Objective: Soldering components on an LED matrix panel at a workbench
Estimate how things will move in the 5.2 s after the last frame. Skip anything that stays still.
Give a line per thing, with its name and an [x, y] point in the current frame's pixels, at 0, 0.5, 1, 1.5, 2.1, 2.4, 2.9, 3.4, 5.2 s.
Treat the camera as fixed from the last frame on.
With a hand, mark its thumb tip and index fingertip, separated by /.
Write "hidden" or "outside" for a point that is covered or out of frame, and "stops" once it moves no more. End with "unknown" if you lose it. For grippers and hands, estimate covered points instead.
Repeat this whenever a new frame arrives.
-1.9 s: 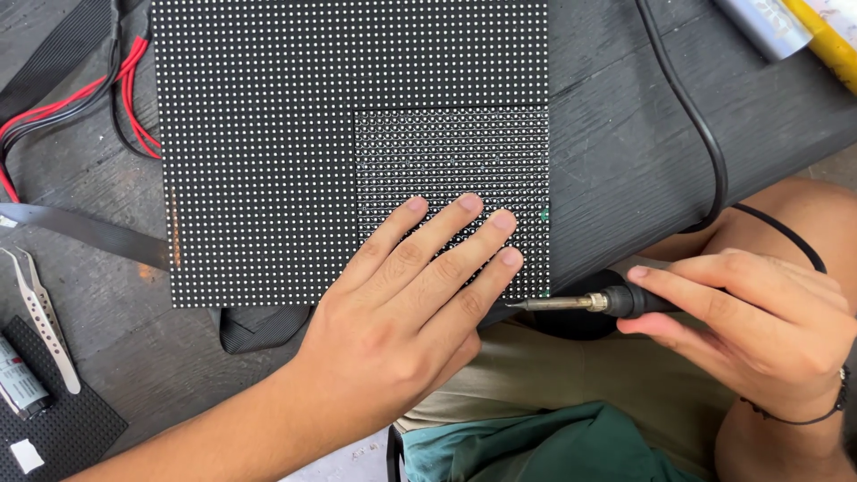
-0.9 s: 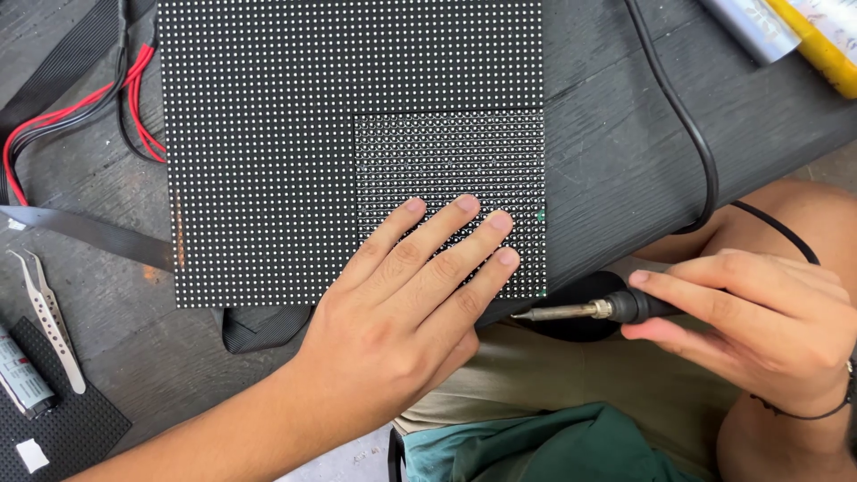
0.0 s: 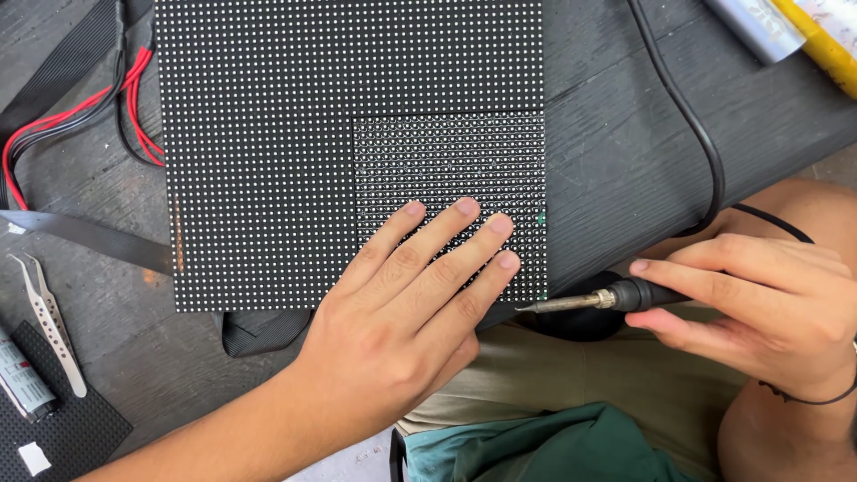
black soldering iron: [637, 295] [639, 291] [648, 293] [706, 307] [606, 349] [609, 362] [619, 360] [645, 331] hidden
black square LED matrix panel: [352, 138] [352, 137] [353, 137] [351, 136] [341, 136] [338, 135] [335, 137] [339, 131] [269, 186]
right hand: [629, 306]/[642, 260] [628, 303]/[640, 261] [644, 303]/[643, 268] [621, 349]/[633, 275] [518, 307]/[546, 290] [531, 307]/[549, 298] [541, 304]/[550, 312] [571, 317]/[578, 322] unknown

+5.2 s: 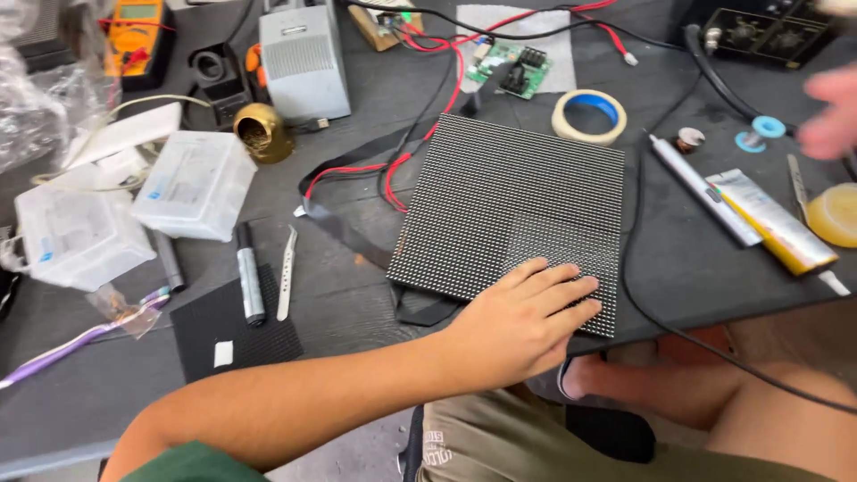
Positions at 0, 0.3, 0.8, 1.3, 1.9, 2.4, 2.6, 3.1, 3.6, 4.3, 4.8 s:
black soldering iron: hidden [811, 99] [824, 220] [751, 338] [643, 353] [643, 376] [639, 384] [625, 386] [630, 376] [620, 379] [617, 379]
black square LED matrix panel: [512, 214] [529, 215] [539, 206] [550, 199] [553, 194] [551, 205] [555, 209] stops
left hand: [568, 341]/[596, 306] [581, 333]/[608, 307] [587, 319]/[603, 302] [595, 311]/[612, 288] [595, 299]/[612, 275] [603, 313]/[607, 291] [607, 318]/[606, 297] [606, 322]/[612, 287] stops

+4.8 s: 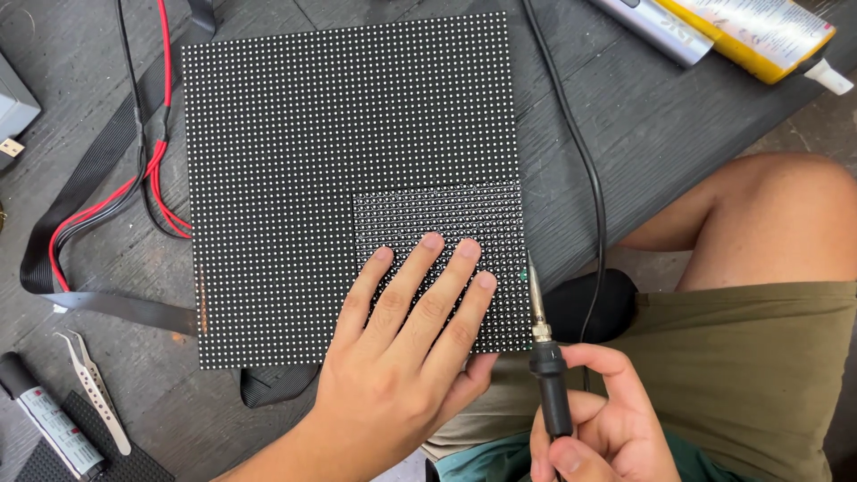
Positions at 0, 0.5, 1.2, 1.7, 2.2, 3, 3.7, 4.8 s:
black soldering iron: [549, 375] [596, 398] [595, 404] [567, 397] [562, 396] [561, 394] [559, 393] [575, 385]
black square LED matrix panel: [355, 193] [374, 192] stops
left hand: [496, 343]/[490, 279] [509, 362]/[499, 289] [515, 367]/[505, 298] stops
right hand: [552, 442]/[554, 354] [588, 461]/[590, 364] [627, 422]/[558, 391] [588, 413]/[538, 396] [582, 399]/[531, 396] [580, 398]/[534, 395] [574, 403]/[544, 399] [590, 383]/[554, 381]

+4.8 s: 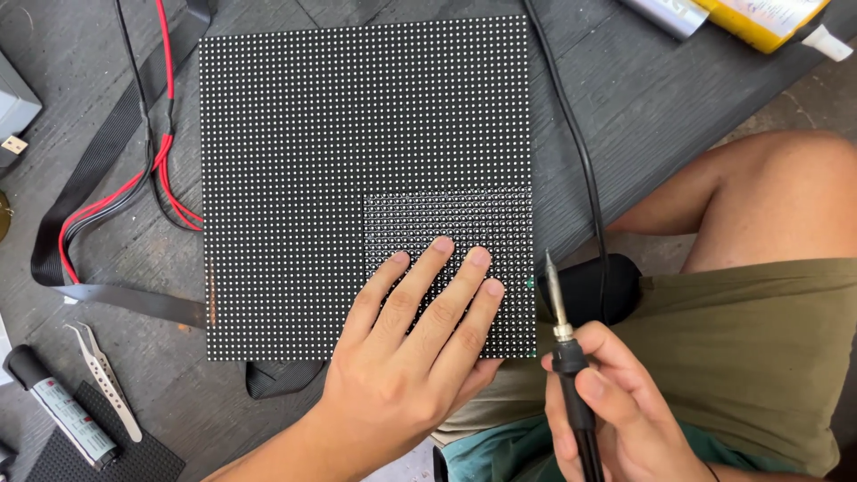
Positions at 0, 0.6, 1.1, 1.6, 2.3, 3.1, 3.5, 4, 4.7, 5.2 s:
black soldering iron: [572, 375] [560, 375] [556, 375] [556, 374] [554, 378] [567, 374] [559, 375] stops
right hand: [587, 373]/[552, 371] [577, 371]/[541, 375] [569, 378]/[539, 378] [559, 378]/[551, 379] [551, 380]/[559, 383] [573, 369]/[550, 372] [568, 369]/[544, 376] [558, 372]/[552, 378] [547, 373]/[557, 376] [547, 379]/[558, 373]

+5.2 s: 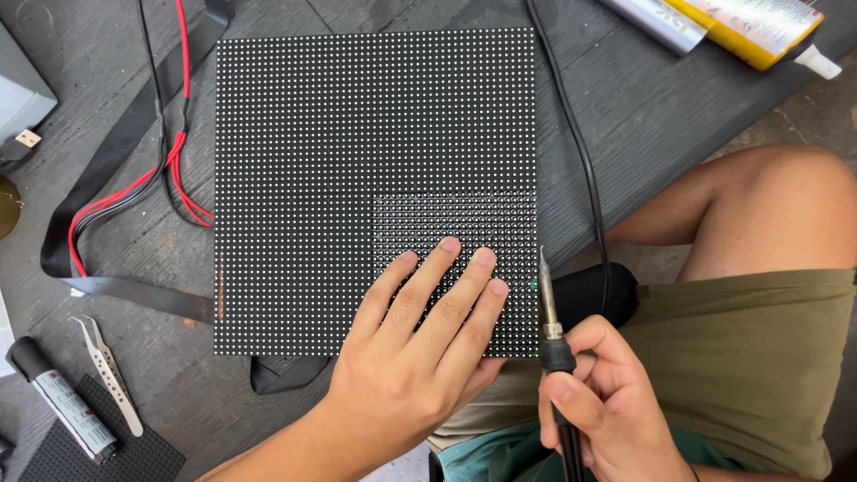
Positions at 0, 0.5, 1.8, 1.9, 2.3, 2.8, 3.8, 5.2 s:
black soldering iron: [558, 370] [567, 377] [562, 388] [560, 389] [552, 389] [553, 390] [575, 393] [560, 382]
right hand: [550, 375]/[560, 370] [572, 380]/[557, 369] [575, 389]/[544, 394] [570, 391]/[542, 395] [565, 391]/[536, 395] [555, 393]/[544, 396] [566, 403]/[575, 387] [579, 382]/[532, 383]

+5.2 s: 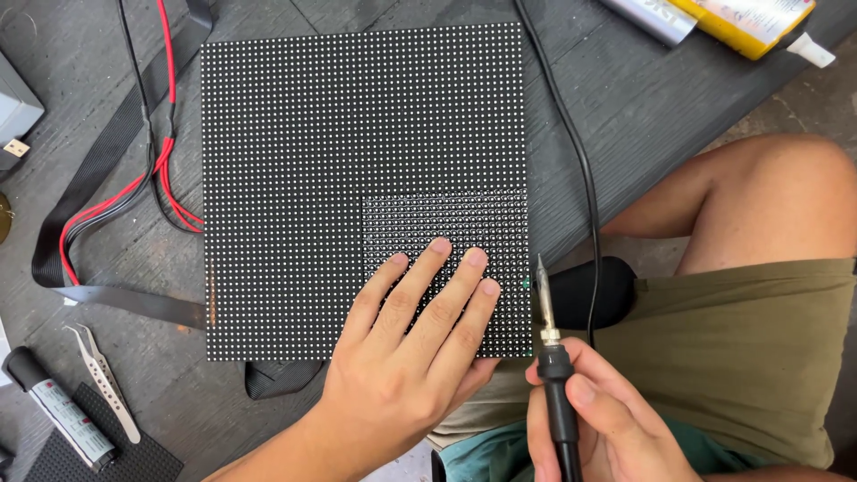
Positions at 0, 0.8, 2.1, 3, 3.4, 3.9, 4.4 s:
black soldering iron: [557, 378] [550, 380] [551, 380] [544, 384] [545, 383] [587, 393] [719, 370]
black square LED matrix panel: [364, 194] [363, 193] [357, 197] [352, 201] stops
left hand: [503, 358]/[492, 284] [495, 357]/[487, 287] [489, 359]/[482, 288] [485, 361]/[479, 291] stops
right hand: [575, 378]/[529, 380] [561, 392]/[534, 386] [558, 386]/[551, 386] [542, 392]/[555, 392] [536, 401]/[555, 393] [580, 414]/[579, 389] [771, 401]/[764, 370]

